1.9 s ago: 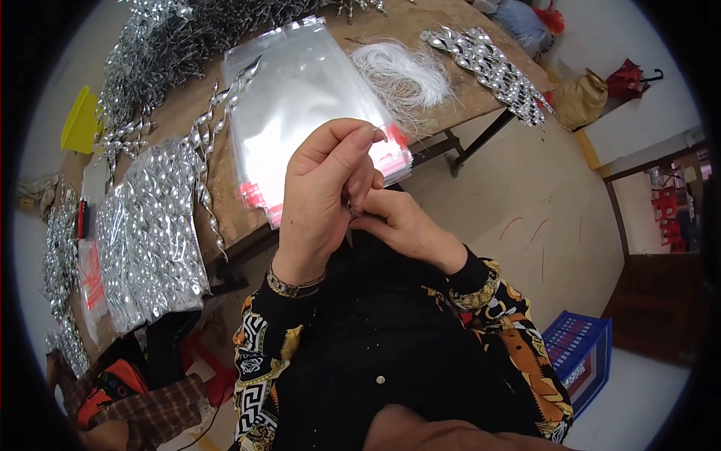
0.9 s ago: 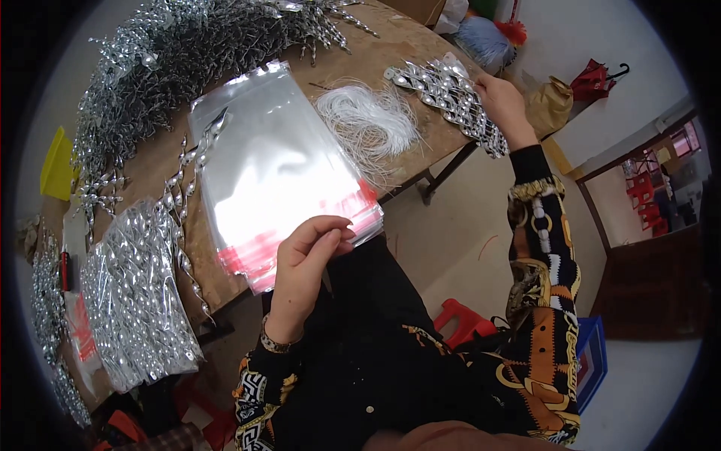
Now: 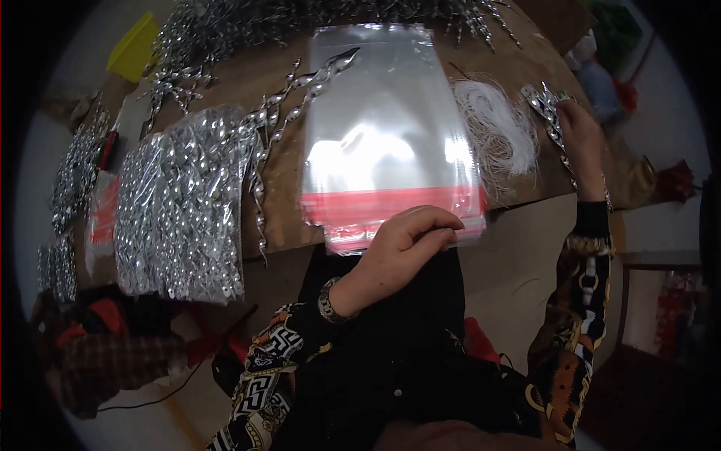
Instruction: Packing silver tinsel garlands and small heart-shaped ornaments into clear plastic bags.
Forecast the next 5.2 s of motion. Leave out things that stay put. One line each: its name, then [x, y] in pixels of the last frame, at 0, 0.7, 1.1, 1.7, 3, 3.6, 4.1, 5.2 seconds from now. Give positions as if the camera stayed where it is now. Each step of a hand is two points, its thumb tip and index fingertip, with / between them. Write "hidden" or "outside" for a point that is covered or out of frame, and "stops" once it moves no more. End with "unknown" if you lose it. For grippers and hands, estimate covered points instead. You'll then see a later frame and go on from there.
twisted silver icicle ornament: [295, 113] [295, 113] [286, 127] [371, 211] [393, 191] [404, 190] [437, 187] [418, 189]
thin white string: hidden hidden hidden hidden hidden [526, 125] [482, 175] [453, 190]
left hand: [445, 234]/[456, 227] [376, 217]/[391, 207] [352, 209]/[366, 199] [334, 178]/[352, 157] [407, 183]/[412, 193] [424, 189]/[427, 198] [460, 189]/[466, 170] [443, 191]/[449, 195]
right hand: [561, 110]/[562, 105] [317, 123]/[305, 114] [300, 114]/[294, 115] [380, 219]/[379, 214] [509, 134]/[511, 129] [543, 115]/[536, 119] [502, 170]/[499, 174] [463, 188]/[456, 174]

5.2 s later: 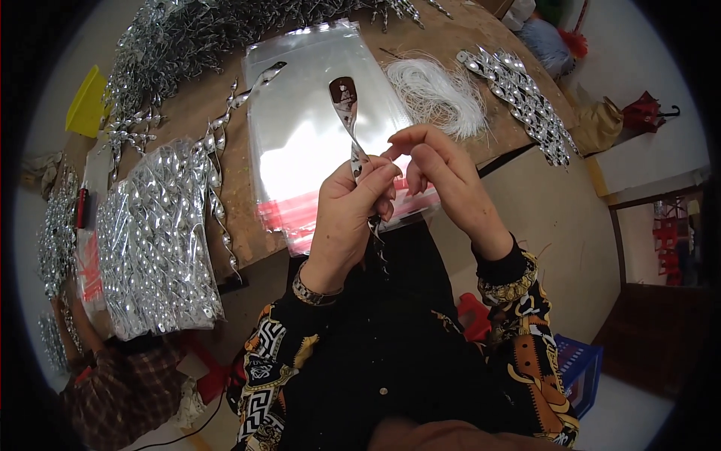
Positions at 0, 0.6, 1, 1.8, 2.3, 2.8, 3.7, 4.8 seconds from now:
twisted silver icicle ornament: [362, 171] [349, 179] [343, 177] [374, 185] [367, 175] [370, 185] hidden hidden
thin white string: [397, 165] [392, 176] [396, 171] [424, 159] [419, 161] [420, 156] [414, 155] [411, 154]
left hand: [387, 167]/[394, 170] [373, 166]/[379, 166] [365, 165]/[373, 164] [365, 169]/[395, 170] [379, 177]/[387, 166] [374, 178]/[387, 164] unknown
right hand: [406, 160]/[397, 148] [405, 182]/[403, 181] [417, 177]/[417, 178] [437, 160]/[438, 157] [433, 165]/[432, 162] [432, 167]/[431, 164] [427, 163]/[423, 160] [425, 165]/[422, 165]

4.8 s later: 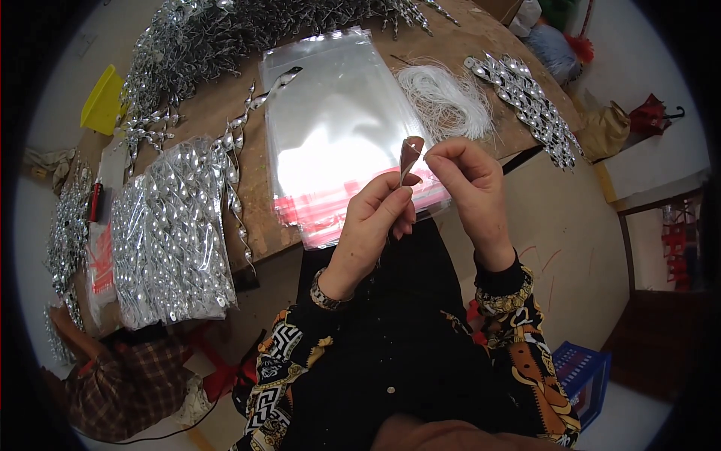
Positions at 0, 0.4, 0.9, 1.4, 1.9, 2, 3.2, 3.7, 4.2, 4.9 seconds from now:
twisted silver icicle ornament: hidden [404, 190] [415, 193] [428, 206] [425, 226] [425, 227] [407, 240] [412, 245] [410, 246] [362, 242]
thin white string: [420, 152] [423, 153] [433, 160] [441, 181] [437, 212] [437, 213] [417, 226] [428, 233] [423, 235] [417, 231]
right hand: [433, 162]/[430, 163] [435, 160]/[432, 161] [441, 165]/[440, 163] [453, 184]/[448, 174] [450, 214]/[446, 212] [449, 215]/[446, 213] [434, 228]/[432, 225] [438, 235]/[436, 231] [434, 235]/[431, 230] [477, 241]/[466, 241]

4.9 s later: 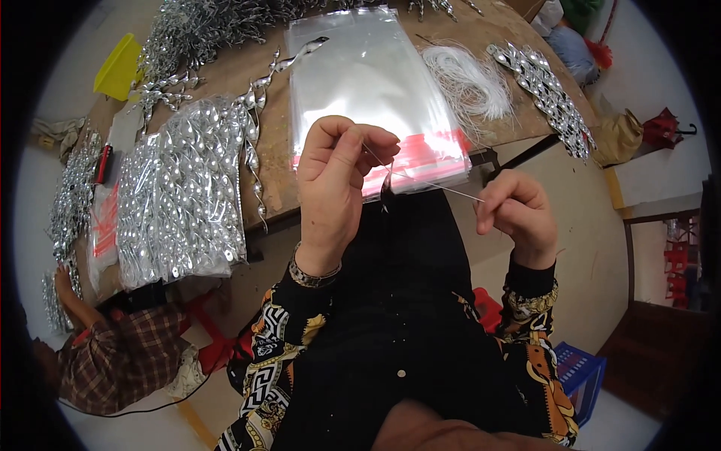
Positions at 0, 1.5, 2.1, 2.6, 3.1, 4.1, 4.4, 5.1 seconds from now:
twisted silver icicle ornament: [386, 194] [377, 212] [371, 216] [367, 219] [375, 219] hidden hidden hidden
thin white string: [442, 187] [413, 147] [438, 153] [410, 140] [411, 142] [419, 152] [419, 151] [422, 156]
left hand: [353, 132]/[361, 130] [404, 142]/[401, 124] [420, 166]/[426, 160] [391, 146]/[400, 142] [395, 147]/[404, 147] [403, 160]/[410, 154] [401, 162]/[409, 153] [406, 166]/[413, 158]
right hand: [497, 205]/[487, 204] [420, 153]/[413, 140] [453, 140]/[456, 147] [428, 138]/[421, 119] [420, 148]/[415, 119] [427, 147]/[422, 134] [428, 150]/[422, 141] [431, 146]/[428, 146]

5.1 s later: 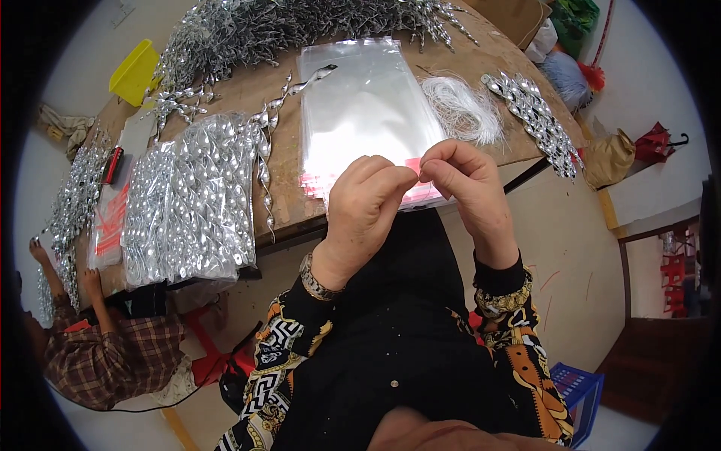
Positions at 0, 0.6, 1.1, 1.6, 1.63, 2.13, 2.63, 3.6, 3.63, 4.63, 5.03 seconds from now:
thin white string: [419, 175] [427, 158] [423, 159] [425, 153] [425, 153] [435, 164] [430, 167] [433, 170] [433, 170] [437, 163] [444, 154]
left hand: [405, 183]/[411, 176] [414, 170]/[419, 164] [414, 163]/[428, 162] [411, 164]/[421, 165] [411, 164]/[421, 165] [417, 173]/[421, 175] [420, 178]/[424, 179] [419, 182]/[423, 182] [420, 183]/[423, 182] [418, 167]/[424, 167] [416, 163]/[422, 164]
right hand: [427, 166]/[424, 166] [436, 157]/[434, 157] [433, 155]/[428, 157] [454, 134]/[434, 140] [454, 136]/[434, 141] [453, 150]/[442, 146] [440, 162]/[440, 159] [446, 156]/[440, 159] [445, 157]/[441, 161] [459, 158]/[454, 167] [460, 163]/[454, 165]

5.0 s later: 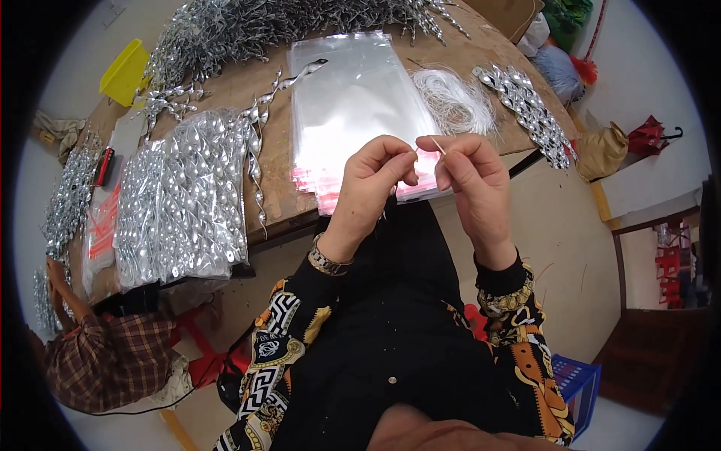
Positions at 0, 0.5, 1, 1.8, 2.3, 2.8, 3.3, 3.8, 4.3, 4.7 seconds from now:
thin white string: [436, 145] [421, 154] [413, 163] [422, 176] [427, 177] [428, 179] [430, 171] [426, 173] stops
left hand: [408, 155]/[414, 156] [409, 162]/[419, 160] [414, 167]/[421, 167] [409, 170]/[420, 173] [415, 178]/[424, 184] [420, 183]/[428, 190] [416, 177]/[423, 181] stops
right hand: [453, 153]/[446, 156] [433, 178]/[435, 175] [431, 187]/[433, 187] [435, 179]/[436, 176] [440, 174]/[439, 173] [439, 175]/[438, 174] [443, 168]/[438, 163] [438, 176]/[437, 167] [430, 172]/[428, 170] [432, 172]/[431, 174]

